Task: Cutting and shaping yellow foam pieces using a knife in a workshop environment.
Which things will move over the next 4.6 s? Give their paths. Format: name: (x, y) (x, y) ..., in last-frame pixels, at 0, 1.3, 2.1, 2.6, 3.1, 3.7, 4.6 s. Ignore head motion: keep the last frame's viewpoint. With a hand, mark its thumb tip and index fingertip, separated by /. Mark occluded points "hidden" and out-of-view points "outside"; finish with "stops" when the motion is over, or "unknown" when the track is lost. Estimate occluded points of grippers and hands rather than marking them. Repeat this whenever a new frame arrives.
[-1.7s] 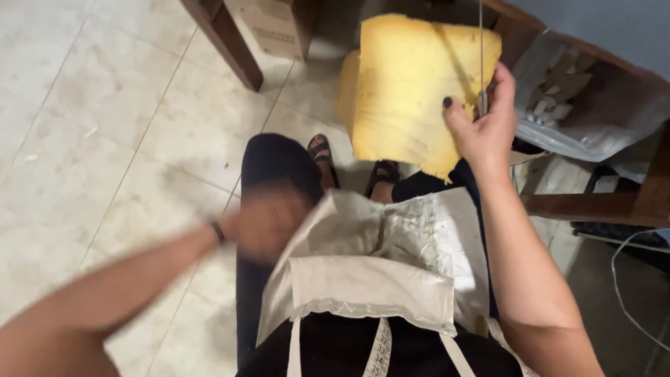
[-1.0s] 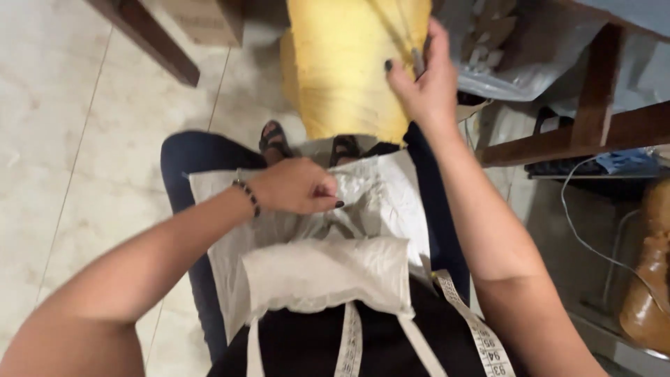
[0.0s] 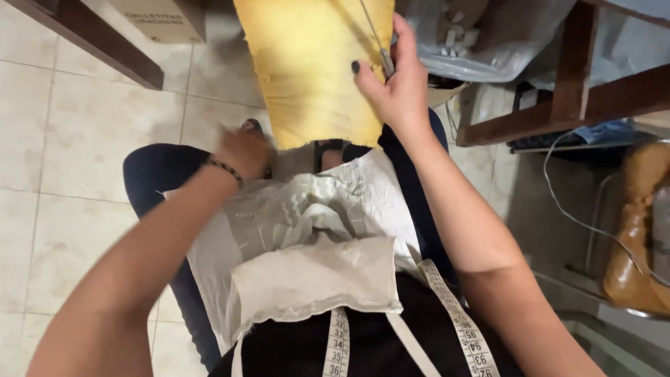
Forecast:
large yellow foam block: (316, 69) (316, 174) (309, 134) (263, 131) (253, 112) (263, 111) (290, 116)
kitchen knife: (378, 44) (389, 170) (418, 135) (315, 123) (258, 138) (269, 146) (333, 155)
left hand: (275, 170)/(281, 144) (291, 253)/(263, 203) (349, 174)/(347, 137) (329, 169)/(335, 168) (325, 169)/(331, 174) (324, 169)/(328, 176) (323, 187)/(323, 183)
right hand: (361, 71)/(388, 20) (369, 211)/(377, 175) (421, 174)/(420, 135) (369, 141)/(346, 124) (318, 133)/(293, 135) (321, 141)/(299, 142) (372, 159)/(347, 149)

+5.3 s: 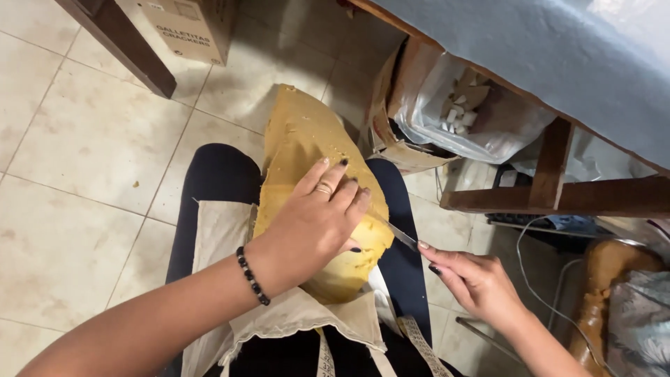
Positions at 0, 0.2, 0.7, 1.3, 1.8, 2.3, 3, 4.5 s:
large yellow foam block: (309, 157) (309, 160) (311, 158) (313, 155) (316, 152) (321, 161) (316, 165) (295, 167)
kitchen knife: (403, 237) (410, 237) (382, 226) (329, 221) (336, 228) (370, 244) (414, 244) (280, 226)
yellow foam slice: hidden hidden (310, 250) (302, 246) (303, 244) (299, 242) (301, 246) (281, 272)
left hand: (353, 234)/(366, 192) (349, 219)/(364, 201) (344, 248)/(346, 244) (323, 253)/(339, 243) (320, 261)/(340, 249) (324, 258)/(329, 252) (322, 261)/(344, 248) (307, 299)/(319, 293)
right hand: (438, 270)/(425, 250) (449, 275)/(436, 253) (432, 258)/(419, 243) (369, 234)/(352, 224) (400, 235)/(364, 235) (408, 265)/(387, 251) (453, 294)/(449, 276) (329, 245)/(303, 235)

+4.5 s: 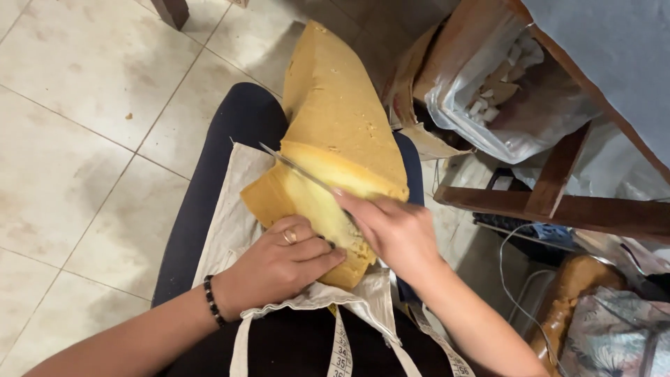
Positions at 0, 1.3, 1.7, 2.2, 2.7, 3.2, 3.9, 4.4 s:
large yellow foam block: (340, 120) (340, 130) (333, 134) (335, 133) (339, 152) (344, 150) (345, 158) (353, 178)
kitchen knife: (312, 179) (399, 197) (322, 204) (313, 202) (356, 229) (329, 228) (285, 185) (376, 286)
yellow foam slice: (306, 225) (309, 219) (296, 229) (297, 238) (291, 251) (289, 255) (279, 265) (276, 285)
left hand: (329, 256)/(342, 252) (317, 209)/(326, 219) (319, 230)/(316, 231) (318, 247)/(317, 246) (315, 260)/(298, 272) (305, 263)/(288, 276) (289, 281)/(283, 288) (280, 305)/(257, 328)
right hand: (356, 207)/(336, 192) (428, 255)/(424, 228) (373, 231)/(351, 218) (362, 235)/(341, 221) (404, 268)/(387, 250) (386, 257)/(357, 243) (346, 219)/(309, 199) (416, 328)/(393, 297)

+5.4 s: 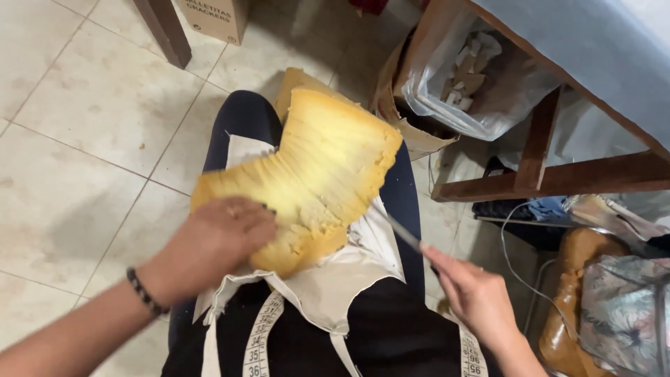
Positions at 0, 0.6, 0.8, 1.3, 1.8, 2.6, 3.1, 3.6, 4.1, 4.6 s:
large yellow foam block: (337, 141) (354, 128) (356, 117) (358, 98) (325, 110) (341, 114) (346, 118) (348, 120) (353, 129) (353, 129)
kitchen knife: (403, 231) (324, 152) (294, 130) (314, 78) (321, 110) (318, 174) (316, 200) (310, 162) (340, 230) (283, 181)
yellow foam slice: (267, 215) (286, 218) (284, 224) (274, 190) (270, 218) (282, 230) (281, 235) (280, 234) (275, 255) (258, 250)
left hand: (265, 239)/(276, 231) (310, 185)/(279, 155) (314, 191)/(272, 181) (307, 156)/(281, 136) (299, 187)/(284, 167) (297, 181)/(275, 184) (283, 189)/(267, 191) (275, 189)/(257, 196) (272, 209)/(254, 220) (242, 224)/(217, 231)
right hand: (436, 274)/(422, 251) (349, 188)/(339, 161) (329, 169)/(319, 146) (335, 126)/(330, 98) (344, 163)/(336, 136) (349, 208)/(337, 186) (359, 236)/(345, 217) (346, 195)/(329, 170) (376, 266)/(355, 235) (315, 206)/(295, 188)

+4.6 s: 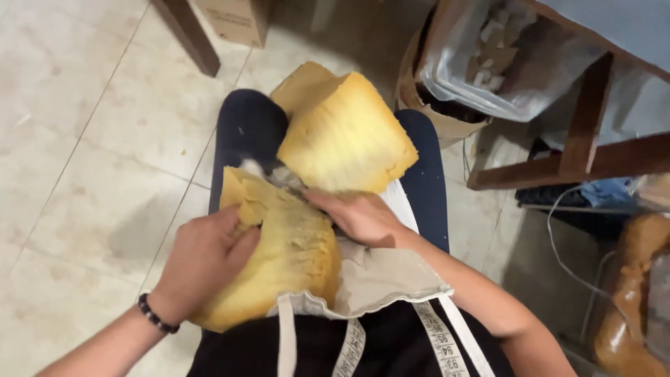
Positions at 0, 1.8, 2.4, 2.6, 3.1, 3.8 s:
large yellow foam block: (343, 134) (378, 149) (343, 122) (343, 111) (333, 105) (331, 103)
kitchen knife: (296, 188) (395, 165) (402, 122) (402, 94) (390, 81) (401, 121)
right hand: (328, 211)/(308, 195) (412, 202)/(415, 176) (389, 164)/(399, 145) (388, 142)/(397, 130) (373, 129)/(382, 123) (426, 160)/(420, 135)

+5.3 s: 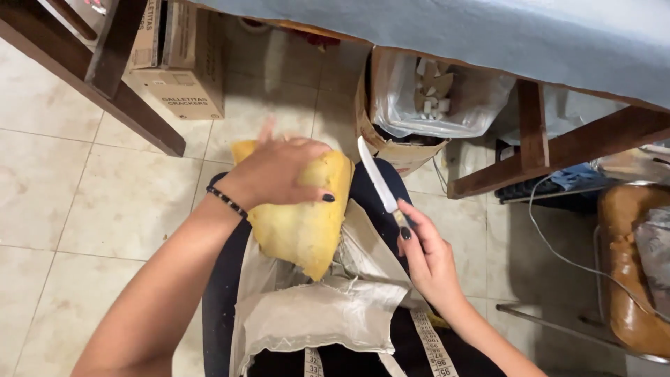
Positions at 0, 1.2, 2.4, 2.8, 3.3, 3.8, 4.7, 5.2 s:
large yellow foam block: (298, 209) (291, 176) (286, 167) (277, 162) (285, 160) (288, 164) (304, 187) (303, 188)
kitchen knife: (383, 188) (306, 178) (311, 164) (257, 180) (309, 174) (314, 185) (320, 102) (305, 166)
left hand: (328, 193)/(327, 151) (313, 192)/(312, 195) (300, 188)/(303, 185) (296, 190)/(299, 185) (298, 193)/(301, 188) (299, 196)/(302, 192) (305, 191)/(305, 195) (319, 179)/(296, 215)
right hand: (409, 234)/(401, 206) (348, 190)/(331, 186) (357, 171)/(339, 159) (321, 159)/(280, 169) (347, 172)/(325, 169) (352, 180)/(327, 178) (340, 146)/(334, 149) (324, 208)/(324, 216)

